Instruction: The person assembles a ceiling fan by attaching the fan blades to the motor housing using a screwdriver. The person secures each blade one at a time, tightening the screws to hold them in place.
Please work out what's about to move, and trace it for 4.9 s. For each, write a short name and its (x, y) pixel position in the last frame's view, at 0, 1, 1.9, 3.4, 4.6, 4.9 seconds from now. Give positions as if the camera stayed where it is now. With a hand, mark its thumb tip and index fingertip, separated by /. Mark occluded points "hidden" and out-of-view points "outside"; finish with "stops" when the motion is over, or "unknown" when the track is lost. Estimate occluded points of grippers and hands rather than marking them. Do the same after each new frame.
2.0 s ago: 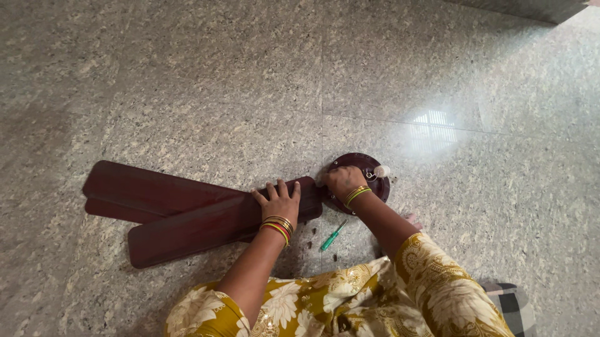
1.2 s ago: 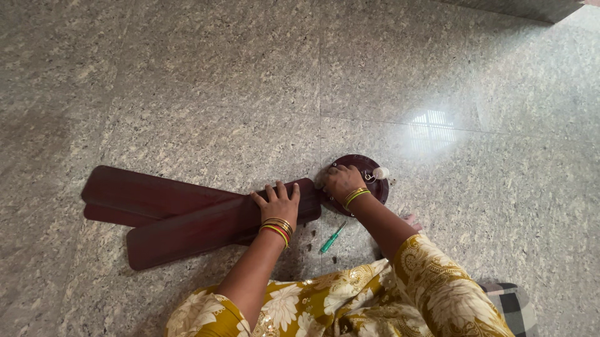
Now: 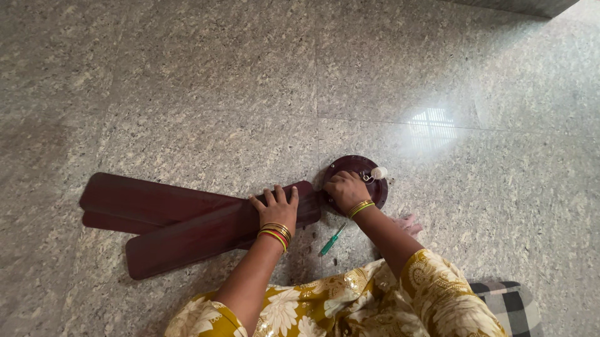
right hand: (333, 190)/(327, 189) (321, 195)/(328, 187) (325, 192)/(324, 189) (332, 190)/(325, 189) (328, 193)/(325, 188) (327, 193)/(323, 187)

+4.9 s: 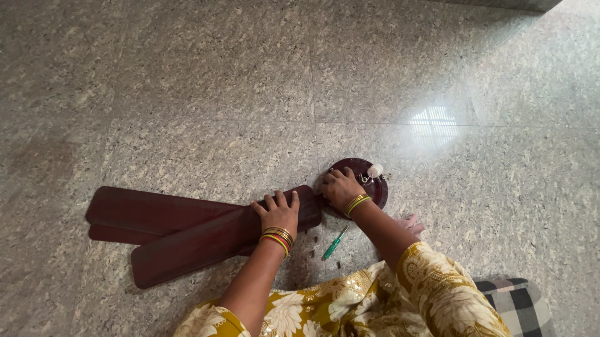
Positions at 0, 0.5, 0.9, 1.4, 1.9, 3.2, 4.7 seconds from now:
green-handled screwdriver: (334, 246) (334, 246) (334, 246) (334, 246) (334, 246) hidden (374, 178)
left hand: (289, 219)/(293, 192) (289, 223)/(293, 192) (288, 219)/(292, 191) (288, 225)/(292, 193) (289, 220)/(292, 192) (291, 241)/(285, 199) (295, 235)/(288, 189)
right hand: (327, 195)/(323, 190) (325, 197)/(319, 188) (327, 193)/(323, 190) (326, 191)/(315, 191) (327, 194)/(320, 185) (329, 248)/(322, 243) (354, 184)/(369, 178)

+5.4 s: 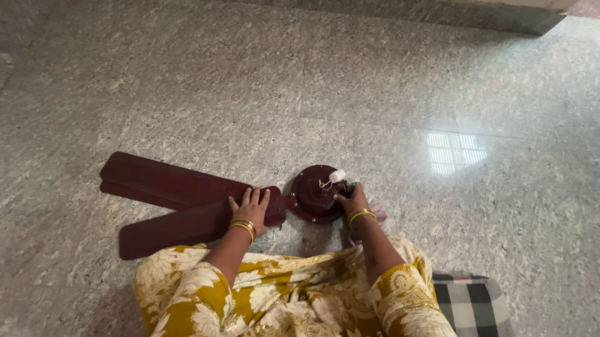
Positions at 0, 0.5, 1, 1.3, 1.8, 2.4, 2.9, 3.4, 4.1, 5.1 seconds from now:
green-handled screwdriver: (350, 189) (333, 185) (312, 179) (301, 189) (294, 189) (290, 194) (290, 195) (291, 191) hidden hidden
left hand: (266, 231)/(267, 190) (244, 231)/(258, 194) (235, 227)/(253, 190) (236, 226)/(254, 190) (235, 227)/(254, 193) (233, 227)/(253, 193) (234, 225)/(253, 193) (234, 228)/(253, 195) stops
right hand: (333, 196)/(347, 188) (376, 173)/(372, 177) (310, 180)/(312, 173) (302, 191)/(304, 180) (298, 189)/(298, 182) (295, 193)/(292, 183) (289, 189)/(302, 189) (298, 188)/(298, 182) (294, 192)/(301, 188) (298, 198)/(306, 196)

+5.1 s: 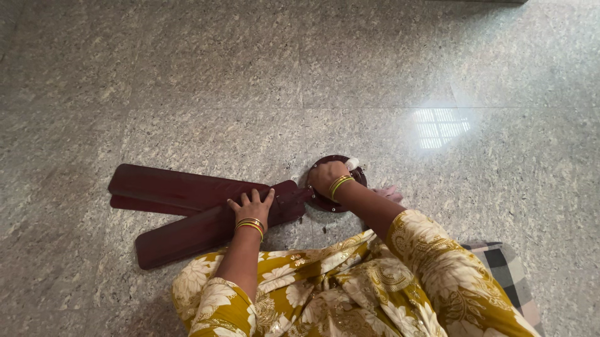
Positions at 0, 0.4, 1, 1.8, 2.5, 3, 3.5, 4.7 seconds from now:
right hand: (319, 184)/(325, 182) (314, 185)/(310, 178) (326, 190)/(323, 183) (317, 184)/(321, 180) (314, 187)/(318, 186) (314, 188)/(314, 181) (318, 190)/(322, 182) (311, 190)/(309, 184)

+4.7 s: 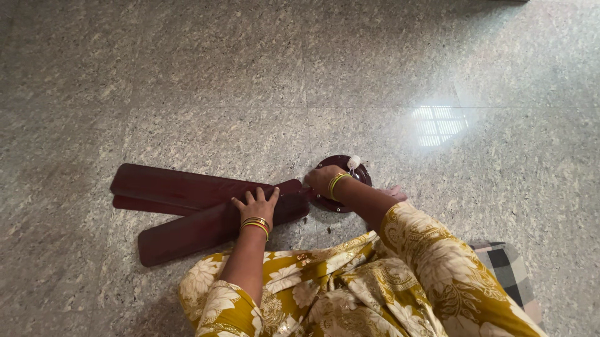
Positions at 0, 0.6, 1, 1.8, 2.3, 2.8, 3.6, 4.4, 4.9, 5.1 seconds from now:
green-handled screwdriver: hidden hidden hidden hidden hidden hidden (338, 183) (363, 173) stops
maroon fan blade: (222, 228) (225, 230) (226, 229) (227, 230) (224, 231) (225, 229) (228, 223) (237, 228) (237, 232) (240, 236)
left hand: (264, 222)/(276, 188) (265, 219)/(277, 189) (265, 220)/(277, 189) (267, 214)/(274, 189) (268, 216)/(273, 191) (276, 223)/(274, 191) (280, 225)/(274, 201) (270, 227)/(277, 190) (274, 227)/(276, 195) (276, 232)/(286, 197)
right hand: (315, 189)/(312, 182) (316, 183)/(321, 179) (315, 184)/(315, 176) (311, 192)/(316, 188) (314, 186)/(315, 182) (308, 191)/(314, 186) (335, 190)/(341, 184) (349, 187)/(366, 177) (349, 190)/(357, 176) (349, 191)/(360, 179)

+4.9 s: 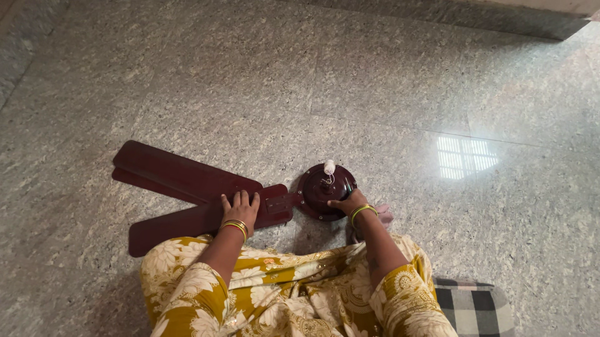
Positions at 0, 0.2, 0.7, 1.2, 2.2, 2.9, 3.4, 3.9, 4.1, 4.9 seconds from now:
green-handled screwdriver: (350, 191) (348, 191) (346, 186) (343, 182) (348, 179) hidden hidden hidden hidden (328, 200)
maroon fan blade: (210, 222) (210, 226) (214, 227) (213, 225) (212, 205) (294, 111) (339, 112) stops
left hand: (247, 225)/(256, 194) (247, 230)/(264, 198) (266, 210)/(257, 192) (255, 207)/(245, 192) (255, 207)/(247, 192) (256, 207)/(249, 191) (257, 209)/(250, 191) (258, 209)/(249, 190) (257, 206)/(254, 187) (258, 198)/(265, 192)
right hand: (330, 204)/(343, 193) (331, 205)/(346, 196) (339, 209)/(358, 201) (333, 207)/(345, 175) (334, 201)/(350, 180) (342, 232)/(345, 215) (309, 237)/(322, 214) (317, 218)/(323, 214) (314, 221)/(322, 215) (324, 221)/(339, 202)

